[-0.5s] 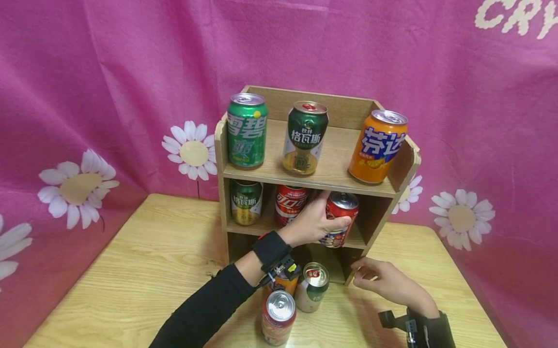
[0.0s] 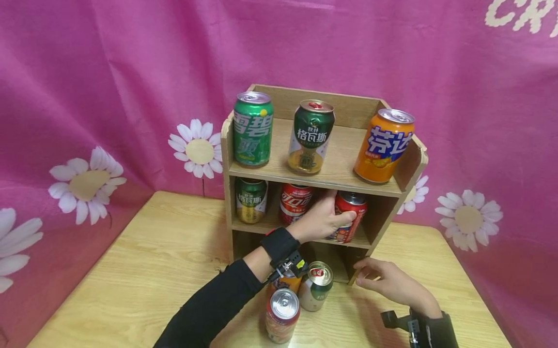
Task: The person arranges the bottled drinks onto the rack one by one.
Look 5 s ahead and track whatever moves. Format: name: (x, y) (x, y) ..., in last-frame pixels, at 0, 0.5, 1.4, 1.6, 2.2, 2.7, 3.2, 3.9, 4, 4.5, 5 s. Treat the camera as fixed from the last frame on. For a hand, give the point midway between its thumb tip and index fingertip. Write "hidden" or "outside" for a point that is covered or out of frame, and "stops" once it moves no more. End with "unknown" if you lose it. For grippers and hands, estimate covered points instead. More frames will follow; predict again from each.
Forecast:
left hand: (352, 194) (358, 194) (355, 199) (353, 203) stops

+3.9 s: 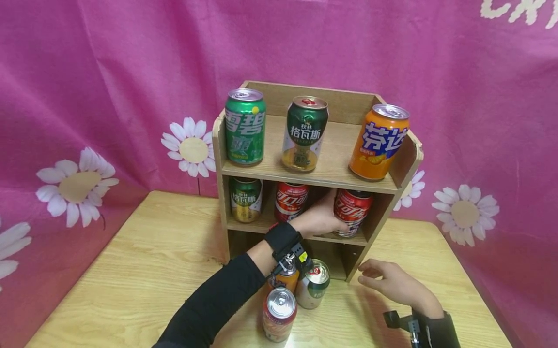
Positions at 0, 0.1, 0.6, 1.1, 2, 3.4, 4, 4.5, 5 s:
left hand: (347, 203) (347, 203) (346, 203) (347, 203) (348, 203) (294, 256) (285, 292) (290, 305) (291, 306)

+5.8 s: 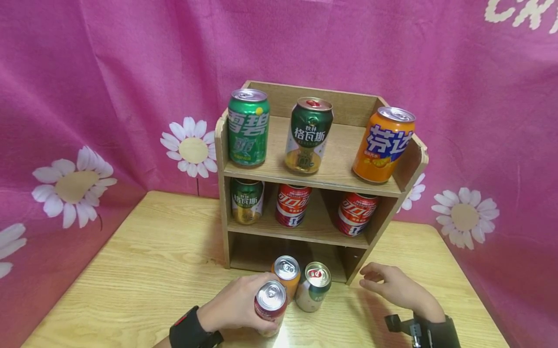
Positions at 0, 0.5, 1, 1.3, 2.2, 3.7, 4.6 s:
red Coca-Cola can: (270, 307) (253, 277) (250, 264) (253, 259) (258, 250) (257, 248) (257, 246)
left hand: (283, 299) (265, 266) (261, 253) (263, 250) (269, 239) (265, 235) (264, 235)

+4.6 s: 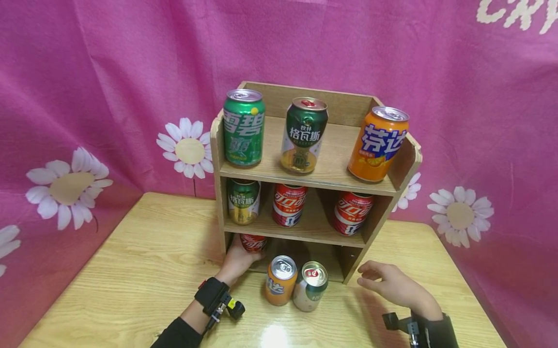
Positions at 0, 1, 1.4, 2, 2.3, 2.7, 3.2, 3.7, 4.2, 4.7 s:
left hand: (261, 236) (258, 237) (260, 235) (258, 234) (257, 234) (257, 233) (255, 236) (253, 246) (259, 267) (288, 267)

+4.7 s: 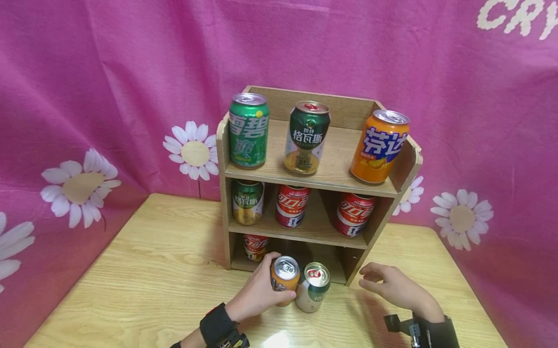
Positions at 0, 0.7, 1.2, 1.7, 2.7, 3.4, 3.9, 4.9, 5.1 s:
orange Fanta can: (284, 281) (285, 281) (285, 280) (282, 271) (291, 259) (292, 255) stops
left hand: (290, 268) (293, 268) (293, 267) (290, 260) (298, 246) (300, 242) (298, 242) stops

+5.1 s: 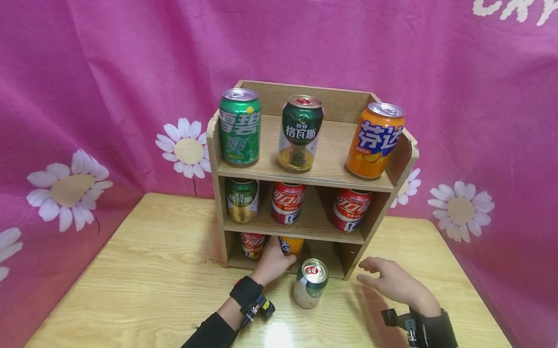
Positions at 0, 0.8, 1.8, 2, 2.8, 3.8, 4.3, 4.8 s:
left hand: (292, 237) (292, 236) (291, 239) (290, 239) (290, 239) (252, 262) (228, 252) (221, 248)
right hand: (356, 268) (356, 269) (356, 269) (356, 269) (356, 269) (346, 273) (316, 275) (309, 274)

